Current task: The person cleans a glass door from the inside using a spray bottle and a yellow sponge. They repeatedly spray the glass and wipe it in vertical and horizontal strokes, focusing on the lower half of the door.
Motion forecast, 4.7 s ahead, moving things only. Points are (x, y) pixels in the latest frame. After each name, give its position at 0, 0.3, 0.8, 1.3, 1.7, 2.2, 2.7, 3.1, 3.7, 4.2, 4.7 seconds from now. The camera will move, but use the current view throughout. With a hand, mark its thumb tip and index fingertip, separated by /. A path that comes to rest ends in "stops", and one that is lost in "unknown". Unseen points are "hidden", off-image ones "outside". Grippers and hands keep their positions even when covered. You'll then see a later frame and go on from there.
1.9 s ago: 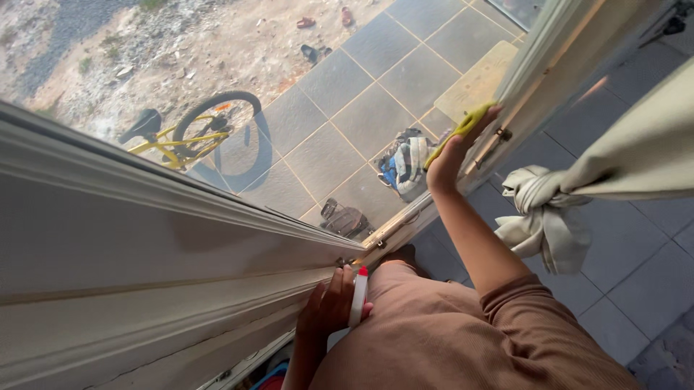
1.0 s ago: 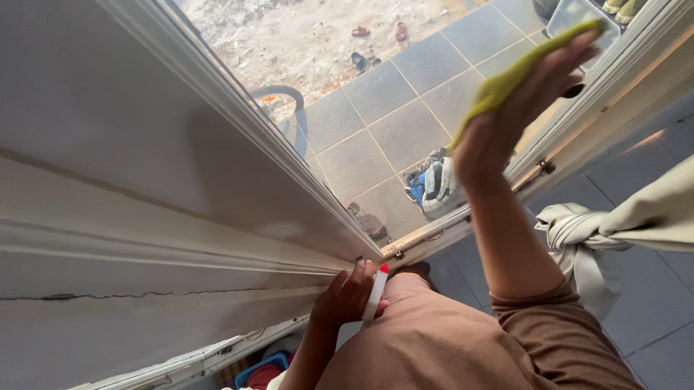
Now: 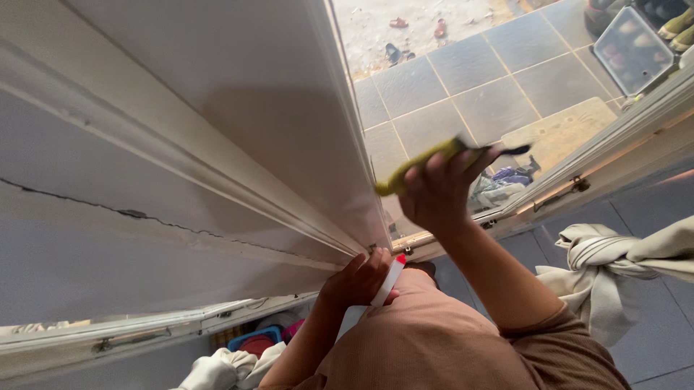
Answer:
yellow cleaning cloth with black trim: (428, 160) (418, 182) (403, 199) (448, 166) (472, 184) (421, 183) (575, 125) (465, 158) (428, 155) (440, 153) (530, 120)
left hand: (401, 295)/(385, 251) (402, 293)/(385, 248) (400, 291)/(383, 248) (401, 294)/(386, 251) (398, 294)/(385, 255) (399, 297)/(386, 257) (400, 298)/(386, 257) (400, 300)/(390, 260) stops
right hand: (403, 192)/(413, 171) (398, 202)/(392, 190) (393, 211)/(403, 209) (419, 188)/(430, 171) (459, 201)/(476, 183) (409, 201)/(429, 173) (559, 143)/(626, 110) (440, 182)/(460, 164) (408, 180)/(406, 159) (417, 181)/(427, 153) (524, 126)/(584, 107)

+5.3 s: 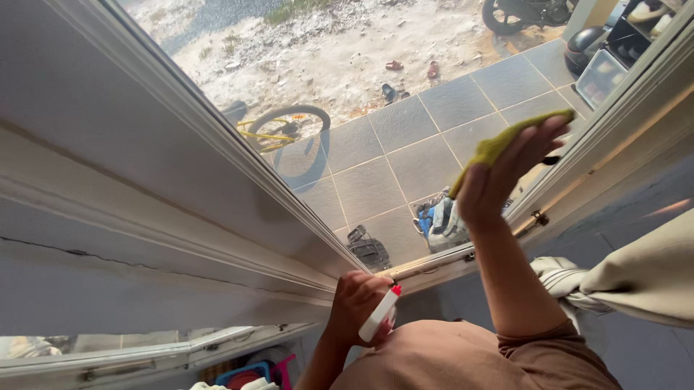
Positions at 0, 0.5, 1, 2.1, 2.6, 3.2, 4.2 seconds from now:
yellow cleaning cloth with black trim: (501, 142) (441, 213) (420, 234) (443, 212) (404, 189) (488, 155) (591, 90)
spray bottle with white head and red nozzle: (380, 316) (424, 299) (395, 277) (425, 280) (361, 295) (347, 301) (354, 313)
left hand: (389, 319)/(390, 297) (429, 306)/(444, 279) (396, 278)/(411, 248) (435, 283)/(439, 260) (364, 299)/(367, 274) (357, 295)/(348, 271) (371, 304)/(352, 290)
right hand: (480, 169)/(523, 136) (427, 235)/(425, 229) (430, 278)/(418, 266) (418, 226)/(427, 219) (385, 214)/(380, 202) (454, 194)/(477, 160) (527, 141)/(592, 93)

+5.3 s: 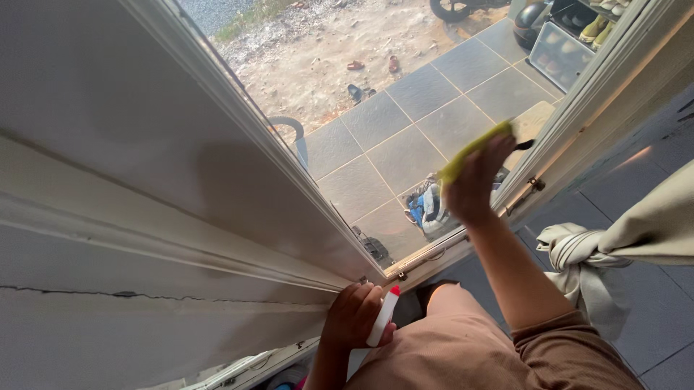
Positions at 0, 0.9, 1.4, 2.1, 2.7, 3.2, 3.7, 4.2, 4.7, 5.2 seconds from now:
yellow cleaning cloth with black trim: (474, 151) (545, 115) (453, 170) (419, 203) (394, 229) (432, 151) (431, 177) (578, 52) (525, 129) (483, 159)
spray bottle with white head and red nozzle: (382, 319) (370, 316) (371, 309) (370, 305) (369, 308) stops
left hand: (392, 322)/(379, 293) (380, 320)/(366, 290) (382, 313)/(365, 286) (380, 308)/(365, 280) (379, 310)/(363, 280) (379, 312)/(363, 279) (380, 310)/(366, 283) (377, 313)/(360, 286) stops
right hand: (446, 169)/(475, 150) (533, 131)/(586, 100) (430, 199)/(451, 173) (406, 227)/(410, 212) (379, 247)/(373, 239) (409, 192)/(416, 166) (415, 204)/(433, 177) (553, 82)/(621, 32) (511, 138)/(560, 109) (455, 193)/(476, 166)

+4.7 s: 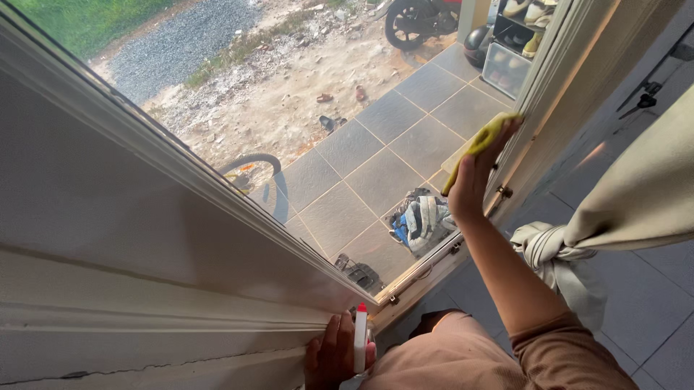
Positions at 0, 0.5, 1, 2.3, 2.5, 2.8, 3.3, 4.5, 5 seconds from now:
yellow cleaning cloth with black trim: (481, 144) (448, 176) (405, 215) (476, 125) (391, 221) (409, 181) (387, 234) (469, 136) (354, 210)
right hand: (471, 153)/(510, 123) (429, 211)/(443, 184) (395, 239)/(396, 224) (460, 147)/(502, 111) (383, 244)/(385, 233) (394, 213)/(400, 190) (377, 255)/(382, 251) (454, 167)/(484, 126) (345, 234)/(338, 230)

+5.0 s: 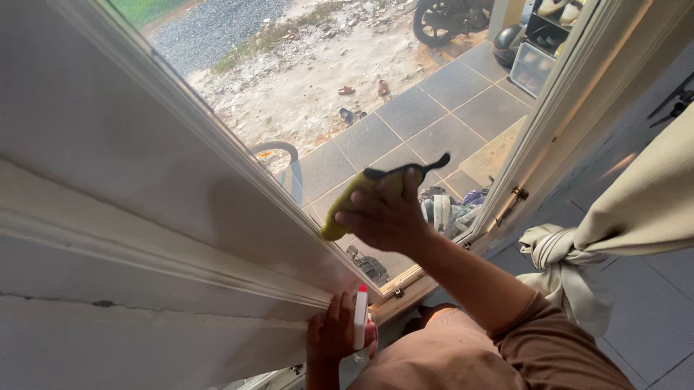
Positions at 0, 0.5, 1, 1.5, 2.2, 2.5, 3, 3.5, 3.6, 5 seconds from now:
yellow cleaning cloth with black trim: (358, 194) (498, 104) (422, 182) (435, 192) (489, 156) (471, 142) (483, 168) (390, 216) (416, 198) (374, 177)
right hand: (348, 218)/(340, 212) (482, 125)/(526, 85) (404, 196)/(413, 181) (422, 202)/(453, 175) (475, 167)/(510, 140) (456, 170)/(486, 133) (475, 173)/(510, 152) (380, 239)/(380, 225) (404, 221)/(408, 207) (359, 219)/(354, 191)

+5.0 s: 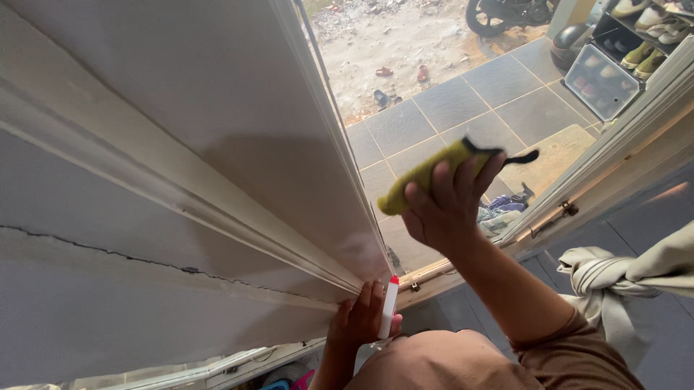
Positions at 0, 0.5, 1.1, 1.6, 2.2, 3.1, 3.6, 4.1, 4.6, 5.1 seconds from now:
yellow cleaning cloth with black trim: (432, 171) (433, 195) (496, 112) (524, 180) (559, 145) (436, 196) (518, 182) (513, 206) (427, 225) (441, 166)
left hand: (398, 318)/(377, 288) (395, 316)/(377, 284) (396, 320)/(375, 290) (392, 315)/(372, 289) (391, 311)/(369, 286) (391, 317)/(377, 289) (389, 315)/(373, 292) (396, 319)/(374, 293) (398, 309)/(370, 282) (410, 304)/(375, 277)
right hand: (406, 212)/(410, 183) (413, 224)/(421, 200) (460, 173)/(478, 125) (508, 193)/(550, 167) (541, 157)/(591, 130) (409, 232)/(430, 202) (517, 183)/(550, 169) (526, 205)/(537, 205) (421, 237)/(420, 228) (421, 200)/(430, 183)

